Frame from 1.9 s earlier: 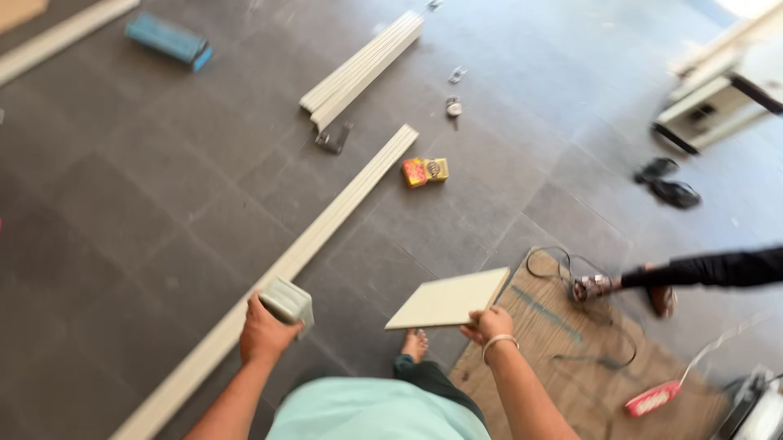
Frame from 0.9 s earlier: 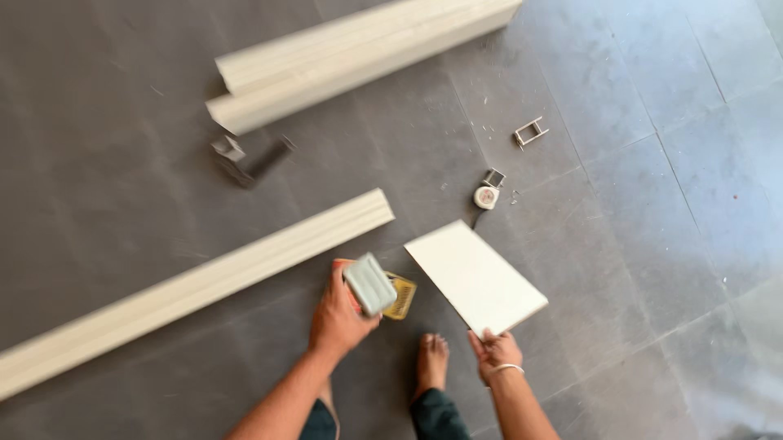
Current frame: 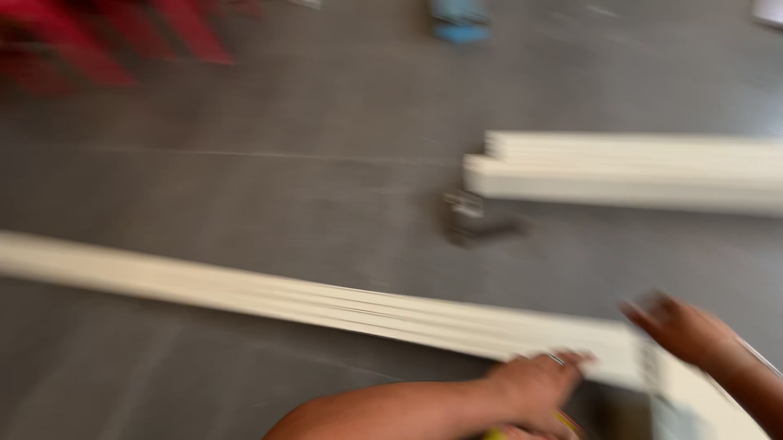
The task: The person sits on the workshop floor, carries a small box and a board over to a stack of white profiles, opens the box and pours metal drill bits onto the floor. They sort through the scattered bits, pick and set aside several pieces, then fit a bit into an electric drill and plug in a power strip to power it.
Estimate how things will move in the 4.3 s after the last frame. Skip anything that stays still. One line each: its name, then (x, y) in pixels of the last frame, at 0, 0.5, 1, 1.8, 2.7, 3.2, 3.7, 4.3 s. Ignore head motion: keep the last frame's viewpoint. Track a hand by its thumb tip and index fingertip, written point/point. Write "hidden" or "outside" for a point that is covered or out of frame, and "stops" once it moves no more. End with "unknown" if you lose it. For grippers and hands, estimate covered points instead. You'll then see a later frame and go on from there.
grey plastic box: (636, 418) (636, 418) (636, 418) (636, 418) (624, 420) outside (416, 399) (405, 384)
grey box lid: (675, 423) (675, 423) (675, 423) (675, 423) (651, 397) outside (416, 399) (410, 375)
cream rectangular board: (710, 409) (710, 409) (710, 409) (710, 409) (710, 409) (710, 409) outside outside
red and orange screw box: (526, 427) (524, 436) (533, 438) outside outside outside stops
left hand: outside/(587, 354) outside/(549, 383) outside/(572, 421) outside (426, 425)/(412, 372) outside/(479, 364) (420, 424)/(434, 348) (423, 406)/(416, 320)
right hand: (623, 312)/(646, 314) outside/(570, 436) outside outside (628, 385)/(694, 364) (563, 410)/(593, 395) outside (460, 390)/(494, 375)

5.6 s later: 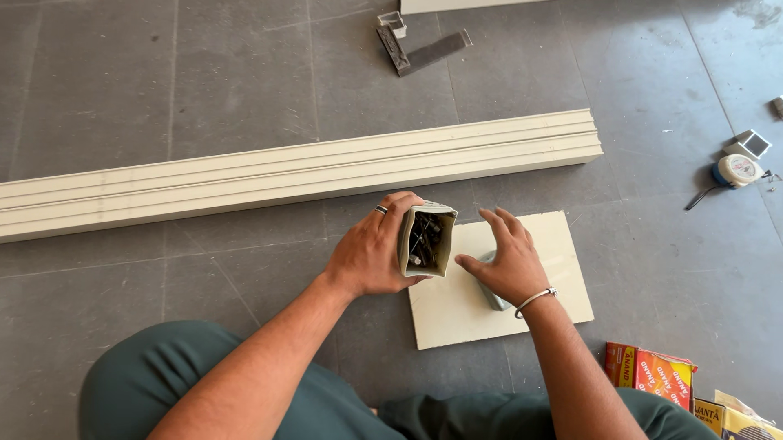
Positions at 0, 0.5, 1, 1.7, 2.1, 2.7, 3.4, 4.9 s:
grey plastic box: (426, 241) (431, 234) (436, 229) (433, 226) (432, 225) (431, 232) (422, 234) (434, 240)
long metal drill bit: hidden hidden (453, 229) (480, 231) (478, 235) (491, 217) (453, 223) (449, 254)
right hand: (458, 262)/(484, 210) (469, 228)/(470, 205) (472, 217)/(467, 205) (493, 210)/(483, 209) (489, 210)/(484, 210) (512, 196)/(510, 192) (469, 232)/(476, 220) (463, 247)/(472, 243)

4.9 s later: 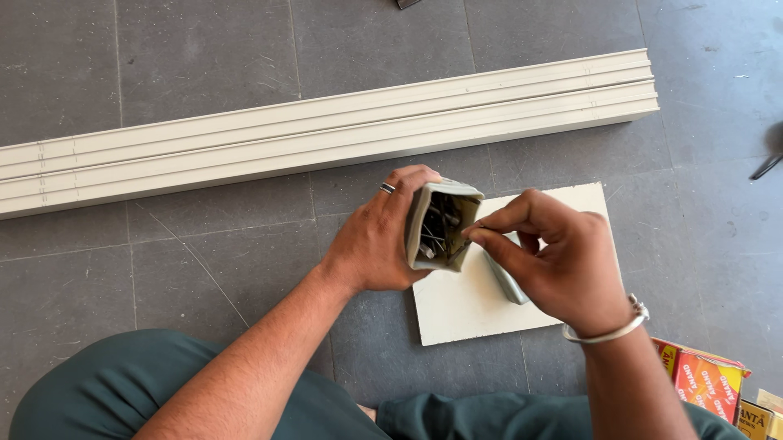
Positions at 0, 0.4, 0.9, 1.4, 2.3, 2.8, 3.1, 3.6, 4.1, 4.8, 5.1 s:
grey plastic box: (442, 226) (445, 222) (450, 222) (438, 220) (433, 219) (432, 235) (432, 236) (386, 232) (305, 239) (301, 216) (302, 217)
T-shaped drill chuck key: hidden hidden hidden (552, 188) (534, 224) stops
bunch of metal drill bits: (438, 230) (439, 228) (437, 225) (435, 223) (430, 222) (429, 245) (428, 246) hidden hidden (366, 251) (374, 249)
left hand: (436, 268)/(432, 178) (441, 261)/(432, 173) (452, 257)/(449, 180) (442, 266)/(428, 171) (438, 267)/(424, 171) (426, 268)/(426, 195) (426, 272)/(429, 197) (370, 279)/(399, 187) (308, 271)/(349, 206) (316, 252)/(358, 205) (318, 247)/(359, 207)
right hand: (477, 235)/(488, 230) (474, 239)/(452, 222) (453, 235)/(452, 230) (568, 191)/(573, 188) (481, 225)/(480, 181) (436, 264)/(447, 179) (429, 266)/(449, 185) (426, 266)/(453, 177) (434, 251)/(441, 193) (423, 261)/(419, 215) (401, 278)/(398, 233)

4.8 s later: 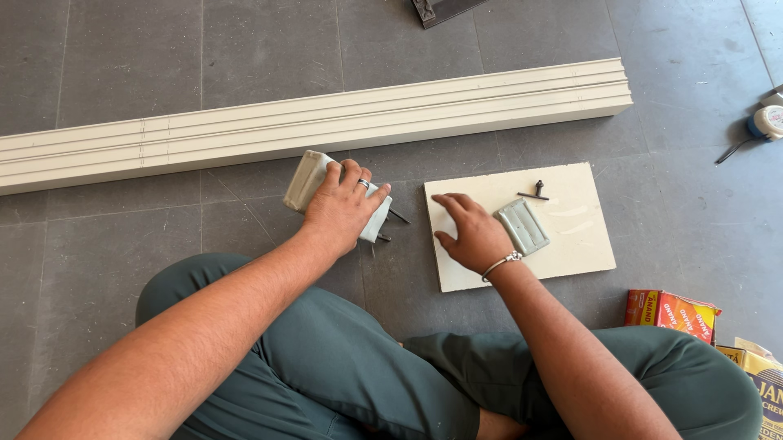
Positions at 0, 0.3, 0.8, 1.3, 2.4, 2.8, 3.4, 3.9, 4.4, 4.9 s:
grey plastic box: (335, 196) (336, 196) (334, 200) (329, 208) (26, 423) (13, 415) (13, 420) outside outside outside
bunch of metal drill bits: (389, 229) (396, 226) (390, 230) (389, 215) (160, 364) (161, 359) (161, 360) (156, 363) (158, 363) (164, 366)
left hand: (346, 228)/(383, 188) (348, 224)/(385, 190) (346, 227)/(384, 189) (350, 235)/(371, 182) (95, 400)/(93, 348) (84, 390)/(83, 340) (88, 399)/(75, 346) (75, 410)/(53, 352) (76, 410)/(60, 357) (74, 418)/(53, 358)
right hand: (439, 237)/(436, 197) (419, 253)/(417, 214) (390, 266)/(412, 204) (380, 245)/(396, 191) (175, 378)/(147, 343) (183, 368)/(155, 334) (186, 370)/(152, 339) (185, 368)/(152, 338) (193, 358)/(155, 332) (187, 337)/(158, 312)

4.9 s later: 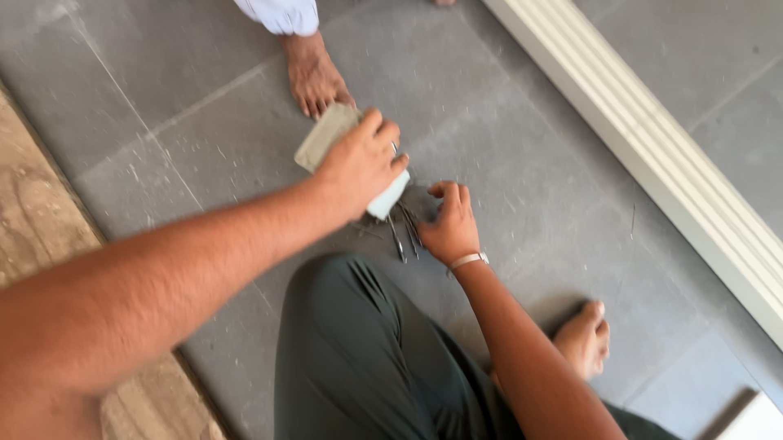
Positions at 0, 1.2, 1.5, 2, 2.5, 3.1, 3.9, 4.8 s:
grey plastic box: (350, 159) (463, 161) (482, 153) (507, 118) (267, 125) (236, 185) stops
bunch of metal drill bits: (404, 224) (401, 211) (400, 205) (400, 205) (400, 205) (398, 212) (399, 217) (399, 205)
left hand: (357, 195)/(396, 149) (380, 157)/(389, 153) (382, 157)/(390, 156) (376, 149)/(362, 138) (266, 159)/(267, 160) (263, 191)/(292, 204) (385, 178)/(377, 156) (368, 158)/(350, 153)
right hand: (426, 221)/(434, 186) (430, 210)/(443, 176) (447, 205)/(462, 160) (465, 164)/(491, 122) (433, 161)/(437, 135) (449, 222)/(449, 214) (435, 196)/(433, 173) (421, 236)/(416, 223)

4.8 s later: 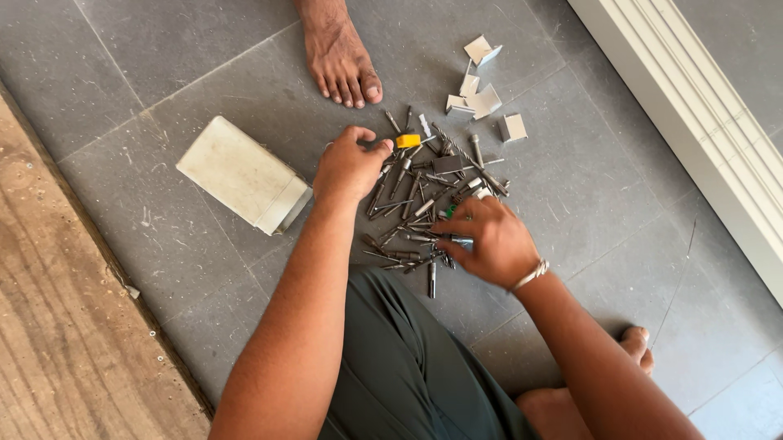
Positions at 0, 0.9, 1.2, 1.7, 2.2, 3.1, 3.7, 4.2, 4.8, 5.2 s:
bunch of metal drill bits: (422, 202) (429, 204) (427, 203) (430, 203) (430, 203) (417, 210) (430, 209) (430, 204) (436, 212) (436, 212)
small white angle bracket: hidden hidden (382, 148) (381, 151) (378, 150) (363, 147) (368, 147) (368, 146) (366, 144) hidden
green pencil sharpener: (449, 211) (449, 211) (493, 223) (526, 214) (526, 214) (526, 214) (526, 214) (526, 214) (526, 214) hidden
short metal drill bit: hidden hidden hidden hidden hidden hidden hidden hidden (431, 185) (494, 204)
left hand: (390, 144)/(369, 137) (388, 144)/(365, 137) (383, 149)/(375, 142) (376, 153)/(373, 143) (375, 154)/(370, 140) (356, 152)/(353, 133) (364, 151)/(360, 131) (364, 150)/(360, 130) (361, 142)/(352, 125) (377, 116)/(371, 102)
right hand: (444, 238)/(440, 223) (474, 244)/(465, 231) (483, 225)/(474, 210) (535, 197)/(524, 180) (545, 193)/(543, 173) (430, 180)/(406, 162) (456, 155)/(445, 146) (433, 239)/(431, 225) (431, 179)/(434, 173) (502, 216)/(502, 206)

